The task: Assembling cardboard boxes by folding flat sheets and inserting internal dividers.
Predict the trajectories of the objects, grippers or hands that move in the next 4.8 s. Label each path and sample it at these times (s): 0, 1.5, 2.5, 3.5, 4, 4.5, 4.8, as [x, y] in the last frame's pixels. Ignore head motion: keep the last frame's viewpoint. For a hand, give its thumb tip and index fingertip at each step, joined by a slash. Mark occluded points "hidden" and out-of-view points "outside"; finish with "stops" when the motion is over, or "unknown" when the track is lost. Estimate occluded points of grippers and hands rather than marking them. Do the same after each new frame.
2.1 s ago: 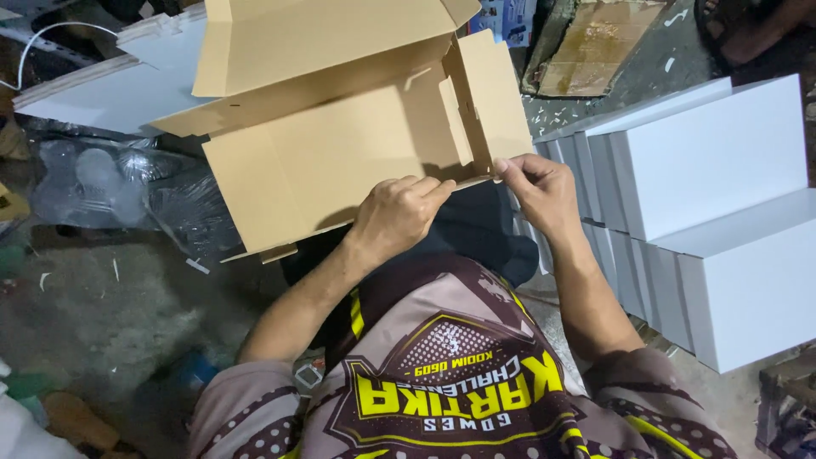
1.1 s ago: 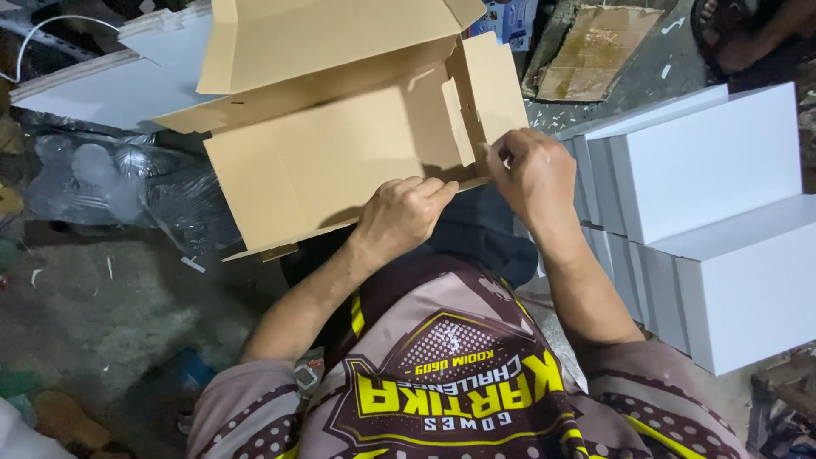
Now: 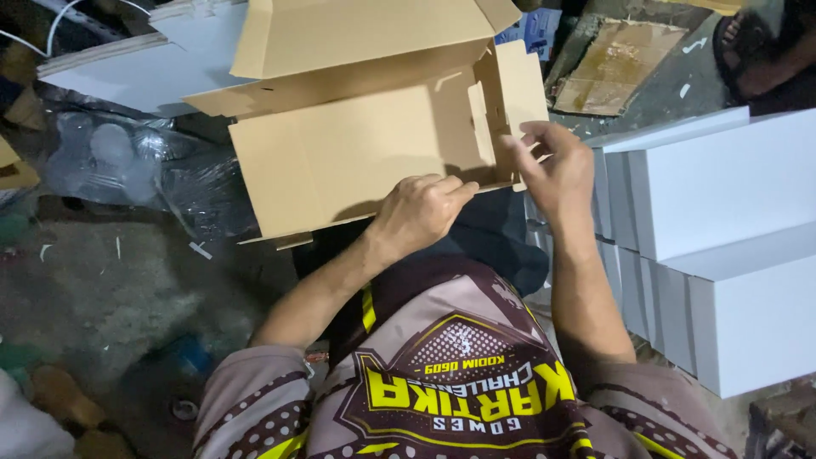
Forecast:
brown and white folding cardboard box: [372, 143] [388, 146] [387, 151] [390, 148] [394, 141] [405, 134] [404, 133]
left hand: [459, 194]/[477, 185] [301, 229]/[300, 227] [303, 245]/[300, 232] [317, 239]/[303, 256] [262, 88]/[192, 44] [244, 97]/[215, 81] [256, 109]/[259, 107]
right hand: [511, 137]/[522, 135] [391, 213]/[409, 221] [381, 213]/[394, 217] [333, 232]/[297, 209] [344, 229]/[298, 210] [344, 232]/[298, 212] [333, 235]/[298, 214]

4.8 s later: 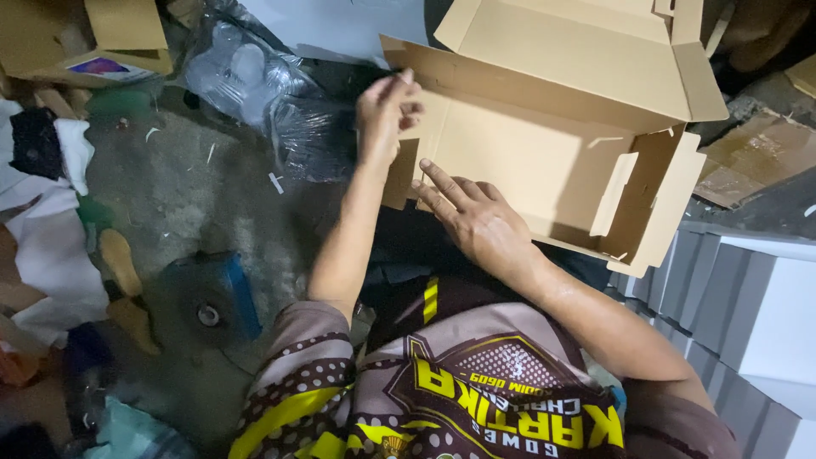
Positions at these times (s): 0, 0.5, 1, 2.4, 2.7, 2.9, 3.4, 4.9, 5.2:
left hand: [411, 77]/[410, 76] [431, 86]/[436, 99] [417, 86]/[422, 82] [458, 96]/[413, 116] [438, 105]/[408, 121] [441, 86]/[408, 108] [445, 76]/[406, 93] [435, 122]/[427, 116] [426, 123]/[422, 116]
right hand: [437, 216]/[416, 184] [437, 216]/[414, 183] [441, 218]/[414, 182] [438, 214]/[418, 181] [420, 221]/[421, 167] [417, 221]/[422, 164] [423, 218]/[422, 163] [421, 186]/[438, 201] [416, 183]/[440, 198]

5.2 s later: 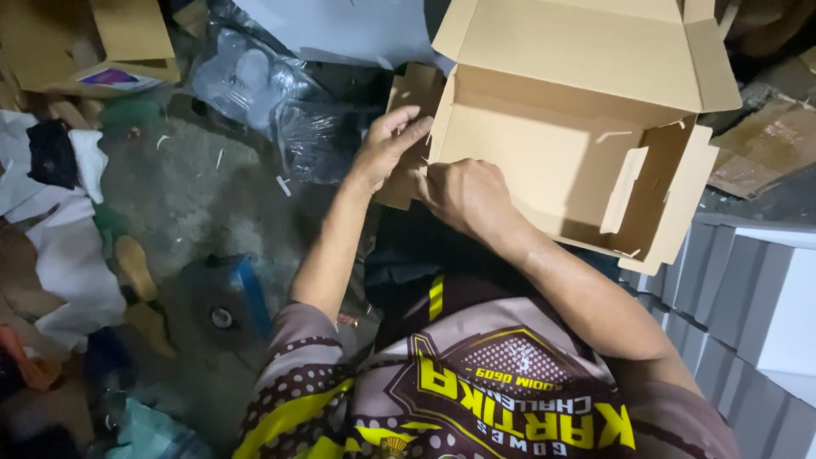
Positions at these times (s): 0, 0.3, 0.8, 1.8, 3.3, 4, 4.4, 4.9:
brown and white folding cardboard box: [551, 147] [549, 146] [543, 147] [548, 153] [547, 154] [548, 155] [584, 136] [555, 148]
left hand: [427, 123]/[423, 115] [434, 154]/[428, 141] [422, 145]/[421, 152] [450, 83]/[457, 79] [443, 150]/[434, 116] [449, 213]/[427, 180] [448, 99]/[446, 74] [491, 28]/[495, 25]
right hand: [418, 182]/[442, 197] [444, 188]/[448, 183] [719, 139]/[710, 130] [695, 117]/[695, 111] [692, 140]/[685, 132] [697, 113]/[666, 97] [743, 178]/[729, 185] [647, 205]/[653, 215]

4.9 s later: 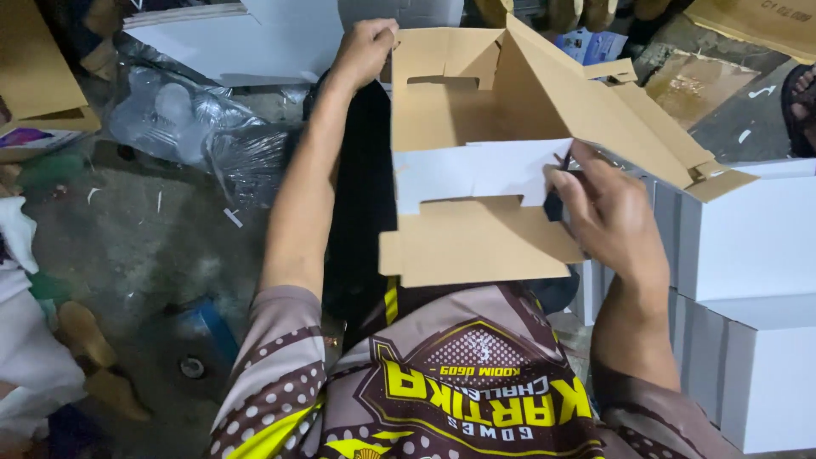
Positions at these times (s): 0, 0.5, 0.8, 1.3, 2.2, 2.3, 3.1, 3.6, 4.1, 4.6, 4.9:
brown and white folding cardboard box: [474, 134] [463, 117] [472, 115] [472, 106] [480, 107] [481, 106] [474, 105] [473, 108] [453, 91] [452, 99] [467, 101]
left hand: [394, 27]/[399, 24] [384, 11]/[387, 14] [446, 133]/[456, 95] [452, 118]/[458, 109] [446, 127]/[465, 110] [445, 122]/[470, 104] [447, 119]/[473, 107] [446, 119]/[472, 102] [352, 134]/[351, 123] [398, 160]/[374, 135] [398, 153]/[382, 132]
right hand: [559, 174]/[566, 183] [566, 160]/[555, 128] [553, 237]/[555, 171] [528, 193]/[540, 154] [534, 159]/[553, 146] [546, 166]/[575, 145] [541, 162]/[549, 137] [552, 154]/[557, 134] [505, 125]/[516, 81] [502, 135]/[518, 88] [527, 159]/[538, 131]

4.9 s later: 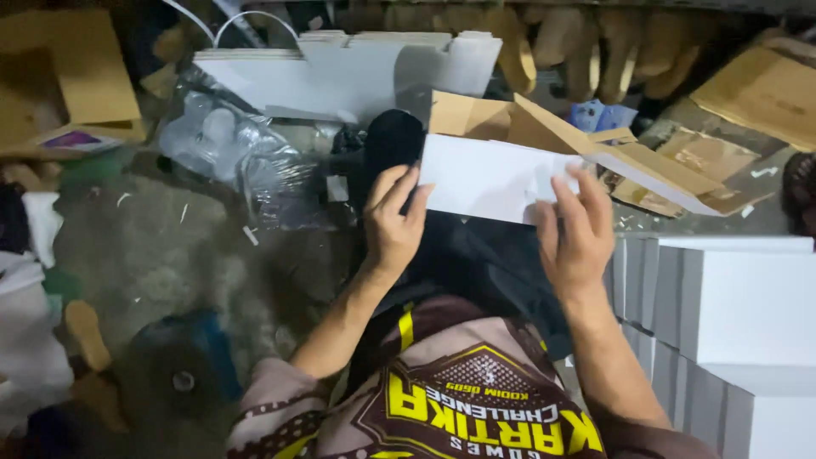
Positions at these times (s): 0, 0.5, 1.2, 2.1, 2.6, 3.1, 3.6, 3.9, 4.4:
left hand: [432, 183]/[420, 164] [431, 191]/[418, 175] [437, 192]/[425, 177] [422, 221]/[405, 200] [423, 224]/[420, 213] [422, 221]/[420, 212] [424, 213]/[422, 211] [422, 205]/[418, 211] [422, 192]/[425, 164]
right hand: [546, 200]/[557, 176] [560, 209]/[582, 193] [562, 200]/[569, 182] [570, 240]/[586, 223] [563, 243]/[569, 230] [564, 238]/[565, 227] [564, 230]/[561, 226] [561, 224]/[559, 222] [568, 221]/[572, 210]

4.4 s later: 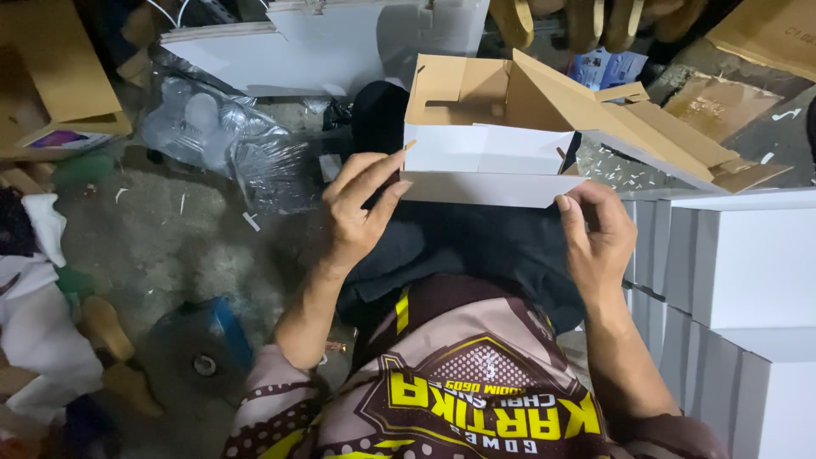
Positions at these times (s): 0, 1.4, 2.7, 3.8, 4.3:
left hand: [403, 181]/[403, 150] [407, 164]/[407, 164] [417, 162]/[422, 126] [537, 166]/[531, 140] [536, 161]/[505, 148]
right hand: [567, 197]/[571, 185] [568, 175]/[559, 166] [551, 165]/[542, 124] [564, 201]/[590, 179] [542, 186]/[548, 167]

